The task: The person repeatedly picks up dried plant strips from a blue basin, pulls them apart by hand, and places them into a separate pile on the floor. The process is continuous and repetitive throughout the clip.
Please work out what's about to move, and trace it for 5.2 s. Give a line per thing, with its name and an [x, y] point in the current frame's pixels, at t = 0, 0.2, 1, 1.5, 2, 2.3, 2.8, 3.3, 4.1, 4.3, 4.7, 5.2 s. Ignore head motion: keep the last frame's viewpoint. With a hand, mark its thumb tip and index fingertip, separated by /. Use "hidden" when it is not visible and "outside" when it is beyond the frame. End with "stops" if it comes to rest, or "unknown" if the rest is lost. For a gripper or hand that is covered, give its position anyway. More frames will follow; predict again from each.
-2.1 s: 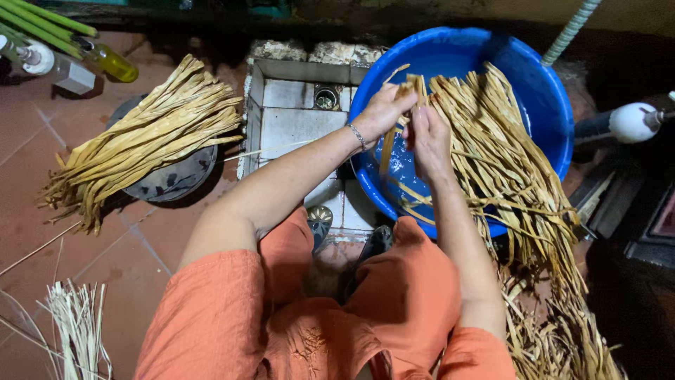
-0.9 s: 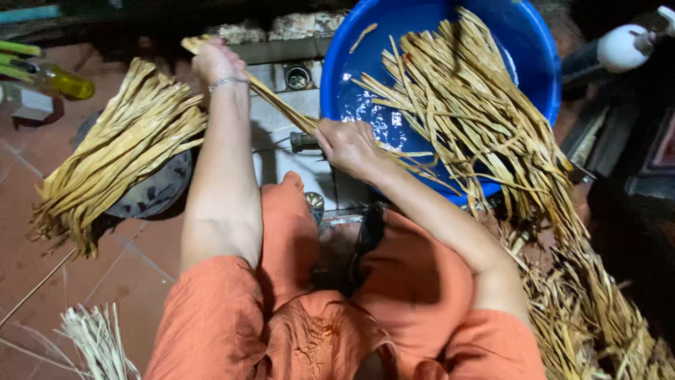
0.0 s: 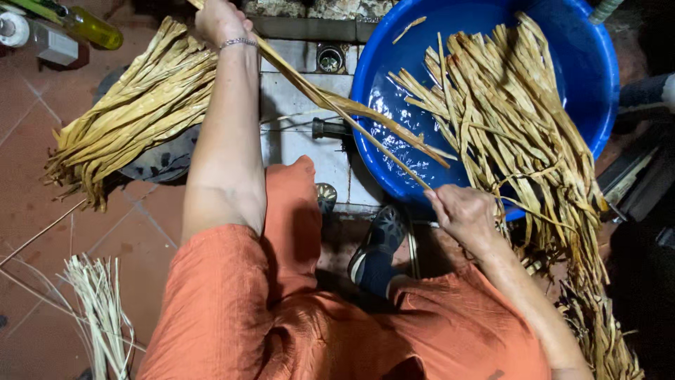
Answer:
bunch of tan plant strips: [306, 88] [309, 86] [330, 93] [343, 98] [416, 135] [407, 138] [397, 101] [359, 109] [313, 94] [298, 91] [271, 85] [297, 88]
right hand: [426, 189]/[445, 203] [441, 195]/[459, 206] [443, 161]/[439, 137] [443, 114]/[440, 113] [452, 107]/[471, 76] [441, 102]/[449, 97] [410, 112]/[418, 121] [393, 138]/[407, 149] [431, 177]/[443, 183] [442, 184]/[450, 190] [430, 140]/[433, 128] [422, 122]/[425, 121]

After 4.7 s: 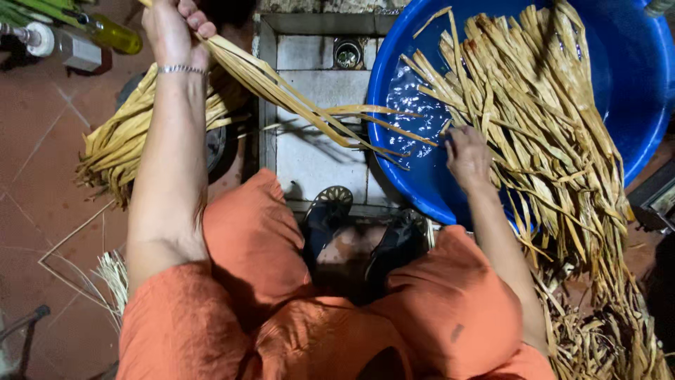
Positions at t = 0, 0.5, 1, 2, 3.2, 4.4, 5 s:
bunch of tan plant strips: [272, 87] [293, 92] [363, 145] [449, 131] [420, 149] [329, 182] [374, 222]
left hand: outside/[176, 1] [276, 1]/[275, 13] [411, 75]/[410, 93] [475, 146]/[488, 126] [442, 46]/[461, 64] unknown
right hand: [446, 140]/[450, 127] [438, 121]/[442, 119] [496, 97]/[500, 71] [593, 54]/[613, 29] [435, 110]/[439, 102] [331, 208]/[344, 210] [382, 226]/[398, 230]

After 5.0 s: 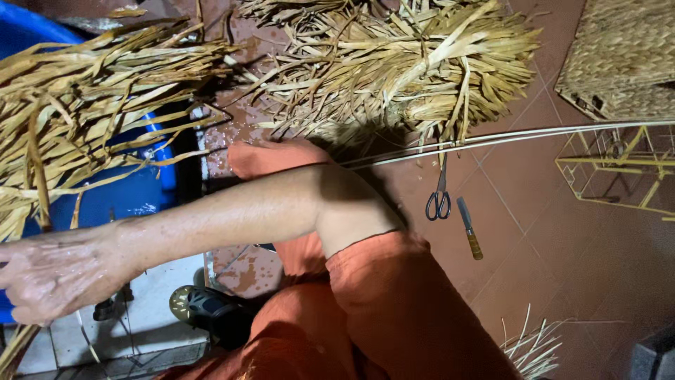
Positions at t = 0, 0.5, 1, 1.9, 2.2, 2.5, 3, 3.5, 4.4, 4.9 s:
bunch of tan plant strips: [19, 343] hidden hidden outside outside outside outside outside outside outside
right hand: [36, 326]/[46, 303] [76, 153]/[88, 136] [33, 167]/[29, 161] [67, 192]/[71, 186] outside outside outside outside outside [23, 241]/[38, 219]

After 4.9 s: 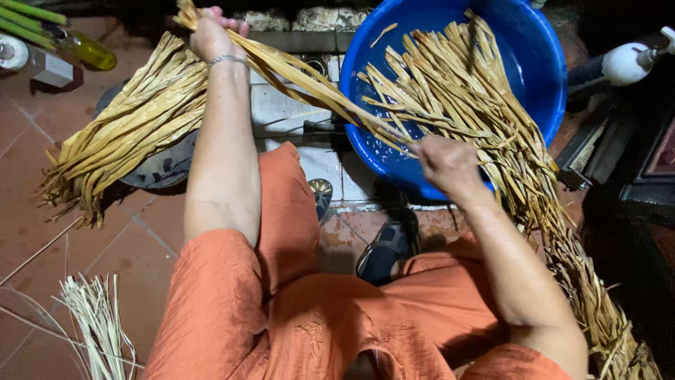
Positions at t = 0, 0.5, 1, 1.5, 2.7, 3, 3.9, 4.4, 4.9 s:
bunch of tan plant strips: [295, 76] [318, 68] [334, 79] [376, 87] [350, 63] [354, 73] [336, 77] [327, 79] [341, 77]
left hand: [208, 5]/[217, 6] outside/[292, 2] [349, 14]/[352, 18] [400, 26]/[405, 30] outside/[339, 2] outside/[325, 1] unknown
right hand: [413, 147]/[428, 156] [437, 140]/[442, 136] [384, 106]/[380, 99] [412, 43]/[415, 41] [358, 79]/[376, 92] [368, 100]/[386, 110] [442, 179]/[457, 179] [369, 108]/[371, 97] [406, 73]/[405, 66]

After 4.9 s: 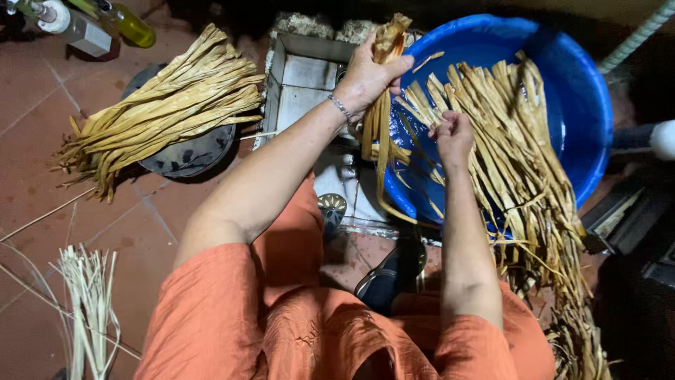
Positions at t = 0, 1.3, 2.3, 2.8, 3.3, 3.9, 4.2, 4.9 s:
bunch of tan plant strips: [378, 111] [428, 129] [391, 110] [380, 107] [349, 94] [363, 103] [376, 104] [439, 130]
left hand: [408, 61]/[402, 48] [463, 69]/[459, 74] [376, 19]/[378, 29] [329, 8]/[328, 18] [301, 3]/[310, 13] [380, 62]/[381, 63] [402, 61]/[398, 65] [480, 83]/[480, 83]
right hand: [444, 113]/[445, 106] [461, 89]/[463, 100] [406, 139]/[415, 148] [446, 193]/[459, 209] [468, 228]/[470, 221] [398, 134]/[400, 129] [428, 115]/[433, 106] [473, 99]/[464, 110]

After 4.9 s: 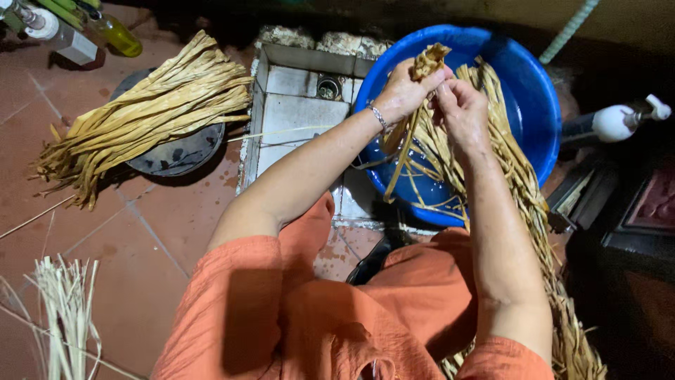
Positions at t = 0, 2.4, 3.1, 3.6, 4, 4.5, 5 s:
bunch of tan plant strips: [413, 114] [341, 99] [362, 103] [362, 104] [366, 106] [362, 116] [425, 114]
wide tan plant strip: hidden hidden hidden [379, 148] [394, 91] [433, 115] hidden
left hand: [445, 71]/[445, 73] [331, 31]/[334, 42] [378, 62]/[379, 61] [382, 57]/[381, 56] [393, 52]/[388, 56] [396, 48]/[389, 48] [454, 69]/[450, 73]
right hand: [440, 83]/[433, 94] [434, 201]/[441, 190] [389, 133]/[389, 109] [387, 146]/[394, 143] [411, 92]/[411, 91] [501, 91]/[500, 88] [456, 74]/[453, 83]

